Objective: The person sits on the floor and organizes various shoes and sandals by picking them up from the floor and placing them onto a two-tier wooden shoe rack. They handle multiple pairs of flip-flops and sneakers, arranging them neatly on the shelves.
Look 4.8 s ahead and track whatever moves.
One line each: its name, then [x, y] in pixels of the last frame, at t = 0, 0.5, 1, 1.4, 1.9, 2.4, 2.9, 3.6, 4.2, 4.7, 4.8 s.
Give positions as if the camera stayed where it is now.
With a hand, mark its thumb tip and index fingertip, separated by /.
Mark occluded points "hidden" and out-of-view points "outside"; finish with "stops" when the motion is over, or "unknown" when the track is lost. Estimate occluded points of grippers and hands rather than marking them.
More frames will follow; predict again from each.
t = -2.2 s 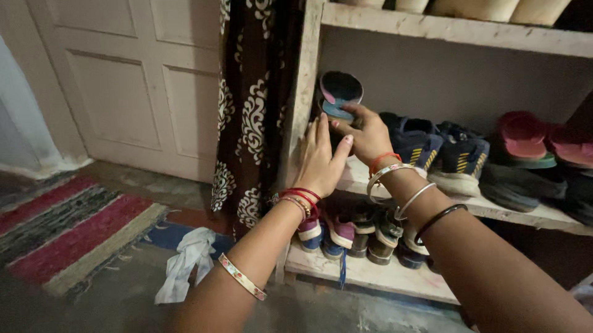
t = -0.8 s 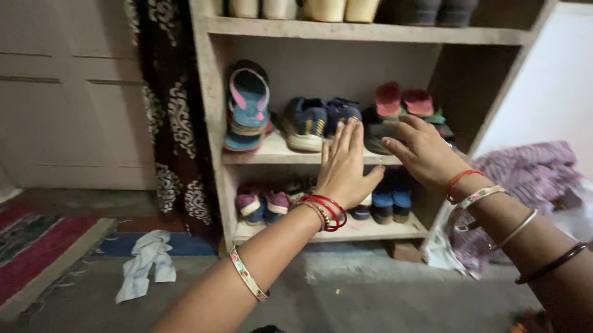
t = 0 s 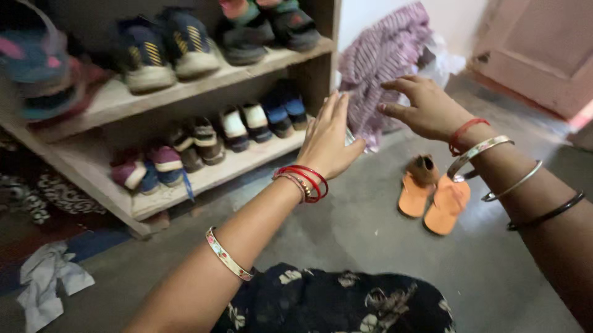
orange flip-flop: [447, 204] [447, 204] [447, 204] [439, 186] [438, 188] [439, 192] [447, 186] [425, 138] [336, 79] [253, 91] [246, 91]
left hand: [364, 142]/[342, 93] [404, 194]/[390, 153] [398, 217]/[384, 188] [396, 222]/[381, 194] [394, 223]/[381, 196] [394, 221]/[379, 194] [403, 213]/[388, 184] [430, 180]/[414, 144] [369, 112]/[334, 81] [287, 118]/[266, 92] [282, 121]/[262, 96]
right hand: [381, 109]/[383, 85] [430, 180]/[435, 168] [420, 216]/[429, 207] [417, 224]/[431, 212] [413, 220]/[433, 218] [420, 223]/[442, 221] [447, 210]/[455, 213] [442, 171]/[437, 165] [372, 138]/[376, 115] [301, 149]/[305, 108] [295, 149]/[296, 103]

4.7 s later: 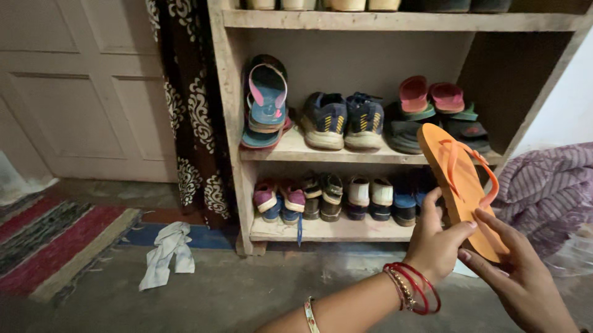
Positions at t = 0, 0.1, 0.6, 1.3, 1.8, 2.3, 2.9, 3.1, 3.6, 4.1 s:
orange flip-flop: [462, 191] [456, 189] [431, 160] [424, 117] [589, 28] outside outside outside outside outside
left hand: [471, 222]/[448, 189] [464, 223]/[442, 190] [424, 192]/[424, 172] [402, 168]/[390, 142] [479, 149]/[461, 110] [439, 68]/[443, 6] [434, 47]/outside [435, 48]/outside [434, 49]/outside [435, 55]/outside
right hand: [468, 255]/[482, 217] [461, 253]/[475, 209] [439, 212]/[450, 178] [453, 164]/[460, 134] outside outside outside outside [533, 1]/outside [523, 4]/outside

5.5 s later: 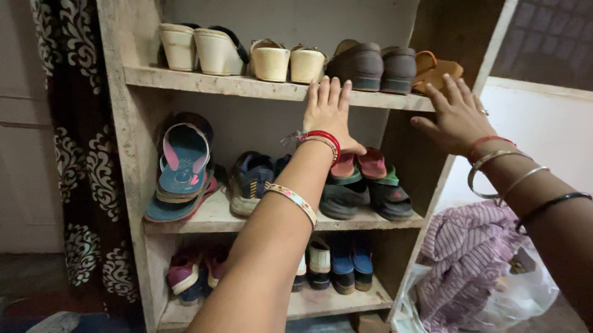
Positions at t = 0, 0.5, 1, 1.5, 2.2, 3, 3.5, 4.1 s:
orange flip-flop: [435, 74] [433, 87] stops
orange flip-flop: hidden hidden outside outside outside outside [530, 279] [459, 86]
left hand: [364, 153]/[345, 77] [376, 178]/[348, 111] [501, 280]/[477, 202] outside/[506, 330] outside outside outside/[467, 280] [436, 156]/[415, 92]
right hand: [414, 121]/[430, 84] [483, 165]/[494, 129] [542, 248]/[550, 200] outside outside outside [547, 328]/[535, 294] [455, 98]/[466, 77]

